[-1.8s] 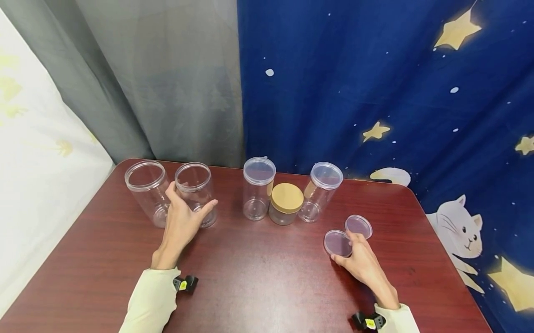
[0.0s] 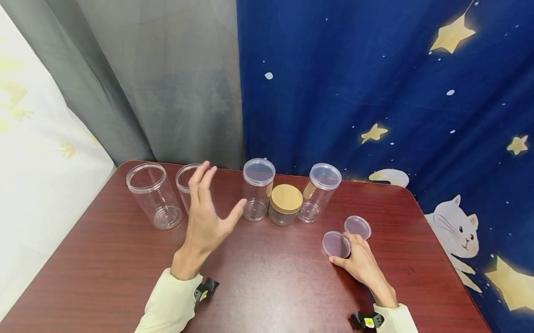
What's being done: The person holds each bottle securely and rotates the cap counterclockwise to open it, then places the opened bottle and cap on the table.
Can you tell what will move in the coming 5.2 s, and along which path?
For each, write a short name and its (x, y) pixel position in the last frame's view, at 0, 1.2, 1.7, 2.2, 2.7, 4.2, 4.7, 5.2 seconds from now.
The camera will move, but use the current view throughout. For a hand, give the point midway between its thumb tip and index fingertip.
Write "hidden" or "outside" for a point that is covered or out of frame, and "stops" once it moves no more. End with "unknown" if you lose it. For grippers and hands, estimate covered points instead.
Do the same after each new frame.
tall clear plastic jar: (257, 194) (257, 194) (257, 193) (257, 194) (251, 197) (255, 211) (258, 210) (261, 212)
clear bluish screw lid: (259, 171) (259, 171) (259, 171) (257, 172) (251, 173) (258, 187) (261, 188) (264, 189)
left hand: (223, 183) (247, 189) (251, 188) (253, 187) (247, 191) (253, 205) (256, 205) (260, 209)

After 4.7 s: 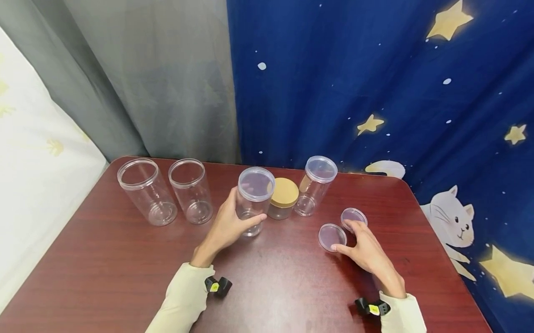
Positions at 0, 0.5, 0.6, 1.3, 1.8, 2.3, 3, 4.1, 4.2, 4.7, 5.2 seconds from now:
tall clear plastic jar: (253, 205) (256, 207) (258, 208) (264, 212) (267, 215) (267, 215) (268, 218) (267, 224) (268, 225) (268, 222) (266, 215)
clear bluish screw lid: (256, 183) (259, 184) (260, 185) (268, 189) (272, 193) (272, 194) (272, 198) (272, 203) (272, 203) (272, 200) (269, 194)
left hand: (251, 201) (255, 204) (256, 204) (263, 208) (266, 212) (267, 214) (268, 216) (269, 216) (270, 217) (269, 217) (264, 212)
right hand: (335, 234) (322, 210) (316, 206) (272, 194) (263, 192) (262, 191) (260, 196) (261, 202) (261, 204) (266, 201) (258, 200)

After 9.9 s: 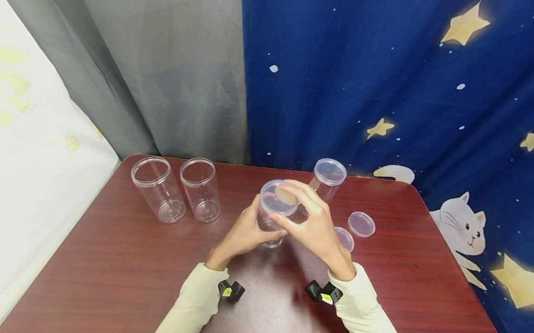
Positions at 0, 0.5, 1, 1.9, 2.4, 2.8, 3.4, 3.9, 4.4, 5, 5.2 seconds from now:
tall clear plastic jar: (275, 218) (275, 219) (277, 221) (279, 224) (280, 226) (280, 227) (281, 228) (281, 229) (280, 227) stops
clear bluish screw lid: (279, 197) (280, 199) (283, 201) (285, 204) (289, 207) (289, 209) (289, 210) (289, 211) (288, 209) stops
left hand: (275, 214) (276, 215) (278, 218) (279, 219) stops
right hand: (271, 203) (272, 206) (275, 208) (279, 208) (273, 211) (274, 213) (275, 215) (276, 216) (277, 213) stops

